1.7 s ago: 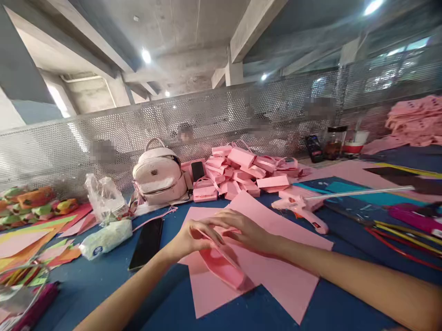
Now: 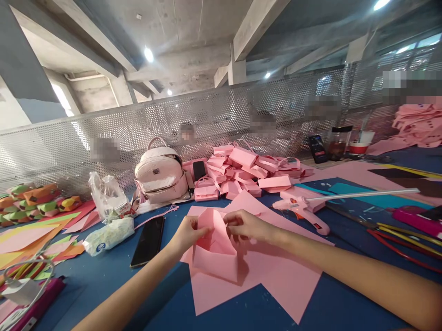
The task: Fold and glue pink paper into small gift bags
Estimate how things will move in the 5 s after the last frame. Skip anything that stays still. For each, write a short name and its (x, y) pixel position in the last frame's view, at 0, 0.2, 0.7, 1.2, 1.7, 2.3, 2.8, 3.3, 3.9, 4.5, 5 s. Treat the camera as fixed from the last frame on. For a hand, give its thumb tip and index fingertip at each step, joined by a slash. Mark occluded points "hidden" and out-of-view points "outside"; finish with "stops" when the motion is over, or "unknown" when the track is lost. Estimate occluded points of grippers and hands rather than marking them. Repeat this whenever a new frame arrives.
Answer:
pink folded paper bag: (215, 248) (212, 261) (237, 257) (232, 252) (224, 231) (215, 207) (213, 208) (215, 213) stops
left hand: (218, 228)/(210, 235) (222, 244)/(220, 241) (242, 250)/(241, 247) (220, 251)/(225, 259) (207, 237)/(211, 244) (203, 212)/(208, 208) (206, 216)/(209, 214) (209, 218)/(212, 214) (212, 218)/(213, 222) (210, 219)/(212, 224) (205, 219)/(207, 226)
right hand: (224, 232)/(225, 233) (223, 232)/(217, 216) (258, 259)/(258, 272) (243, 251)/(238, 254) (243, 231)/(240, 242) (226, 207)/(226, 195) (222, 210)/(220, 206) (222, 211)/(219, 208) (219, 215)/(221, 218) (220, 214)/(223, 217) (225, 210)/(226, 215)

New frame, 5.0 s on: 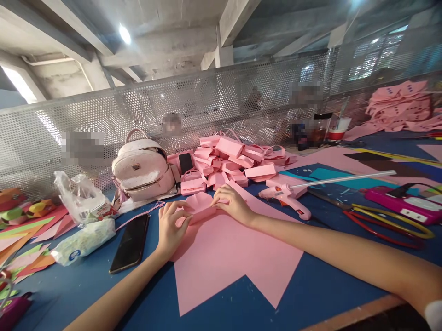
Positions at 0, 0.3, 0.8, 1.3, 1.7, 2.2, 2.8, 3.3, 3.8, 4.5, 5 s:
pink folded paper bag: (201, 208) (200, 207) (201, 209) (197, 210) (202, 212) (200, 214) (199, 213) (201, 209) (201, 208) (204, 216) (207, 224)
left hand: (190, 213)/(192, 220) (193, 214)/(194, 220) (197, 214)/(195, 221) (191, 208)/(186, 203) (195, 207)/(192, 218) (191, 207)/(190, 204) (192, 208)/(189, 194) (198, 219)/(194, 204) (194, 210)/(196, 203) (194, 214)/(189, 209) (198, 213)/(196, 226)
right hand: (210, 203)/(212, 207) (209, 205)/(209, 208) (206, 209)/(207, 214) (210, 206)/(205, 207) (201, 233)/(206, 186) (206, 239)/(204, 189) (209, 237)/(203, 188) (215, 217)/(203, 194) (211, 211)/(203, 193) (209, 207)/(207, 205) (208, 207)/(217, 213)

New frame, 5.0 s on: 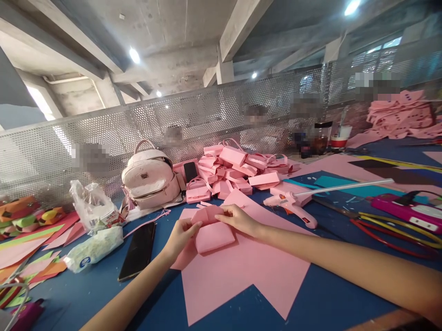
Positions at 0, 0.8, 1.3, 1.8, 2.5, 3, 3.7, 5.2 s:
pink folded paper bag: (213, 232) (216, 249) (217, 251) (211, 228) (208, 225) (209, 232) (216, 255) (216, 252)
left hand: (205, 221)/(202, 234) (207, 232)/(199, 241) (202, 237)/(208, 238) (193, 217)/(196, 217) (197, 227)/(201, 219) (198, 225)/(201, 233) (202, 236)/(202, 240) (187, 249)/(196, 239)
right hand: (213, 215)/(222, 221) (216, 233)/(225, 229) (222, 227)/(215, 234) (219, 210)/(218, 213) (224, 217)/(219, 222) (218, 211)/(217, 216) (215, 234)/(213, 236) (229, 233)/(218, 231)

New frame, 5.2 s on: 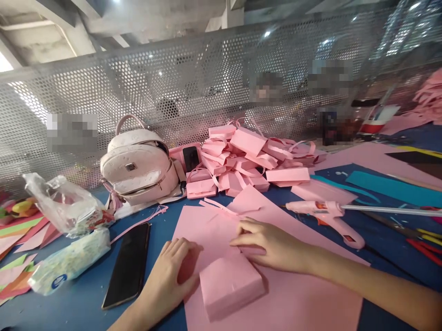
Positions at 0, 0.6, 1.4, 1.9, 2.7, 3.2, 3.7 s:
pink folded paper bag: (229, 279) (221, 252) (224, 246) (213, 238) (213, 240) (212, 247) (213, 250)
left hand: (190, 270)/(202, 256) (194, 257)/(207, 262) (217, 269)/(229, 251) (207, 247)/(211, 223) (219, 265)/(205, 208) (221, 292)/(198, 214) (218, 292)/(197, 217)
right hand: (245, 252)/(230, 247) (242, 245)/(224, 247) (234, 242)/(222, 238) (233, 238)/(212, 222) (226, 251)/(213, 219) (226, 269)/(208, 234) (228, 280)/(213, 225)

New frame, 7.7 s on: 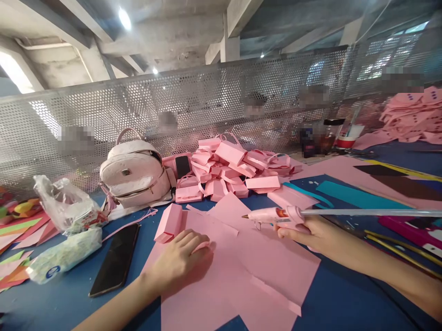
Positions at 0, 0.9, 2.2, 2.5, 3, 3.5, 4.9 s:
pink hot glue gun: (282, 217) (221, 220) (215, 221) (215, 220) (217, 220) (223, 208) (289, 210)
left hand: (206, 254)/(216, 246) (216, 295)/(213, 252) (215, 291)/(215, 256) (215, 290)/(215, 256) (212, 284)/(215, 260) (209, 282)/(214, 260) (206, 281)/(216, 256)
right hand: (276, 227)/(273, 225) (223, 230)/(222, 235) (217, 229)/(218, 235) (216, 229)/(217, 234) (221, 227)/(225, 237) (224, 217)/(234, 227) (266, 274)/(262, 264)

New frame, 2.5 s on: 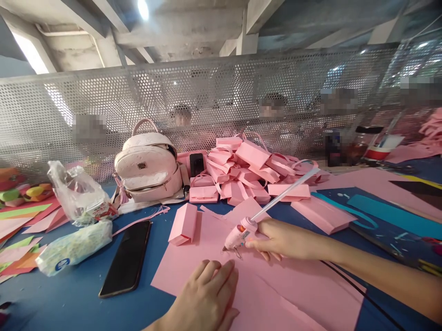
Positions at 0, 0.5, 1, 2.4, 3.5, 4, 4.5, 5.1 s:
pink folded paper bag: (184, 225) (184, 225) (184, 225) (184, 225) (184, 225) (185, 223) (185, 224) (208, 256)
pink hot glue gun: (244, 232) (246, 232) (254, 219) (326, 227) stops
narrow pink paper strip: (278, 296) (278, 296) (278, 296) (278, 296) (268, 256) (260, 247) (264, 247) (274, 263)
left hand: (240, 313)/(238, 271) (236, 305)/(239, 276) (232, 302)/(238, 276) (230, 301)/(241, 272) (188, 233)/(177, 198) (177, 237)/(182, 209) (181, 225)/(179, 214) (200, 258)/(201, 234)
right hand: (245, 242)/(242, 246) (250, 240)/(252, 251) (255, 229)/(263, 240) (305, 303)/(300, 290) (246, 245)/(248, 251) (245, 244)/(247, 246) (251, 243)/(250, 248) (251, 264)/(259, 268)

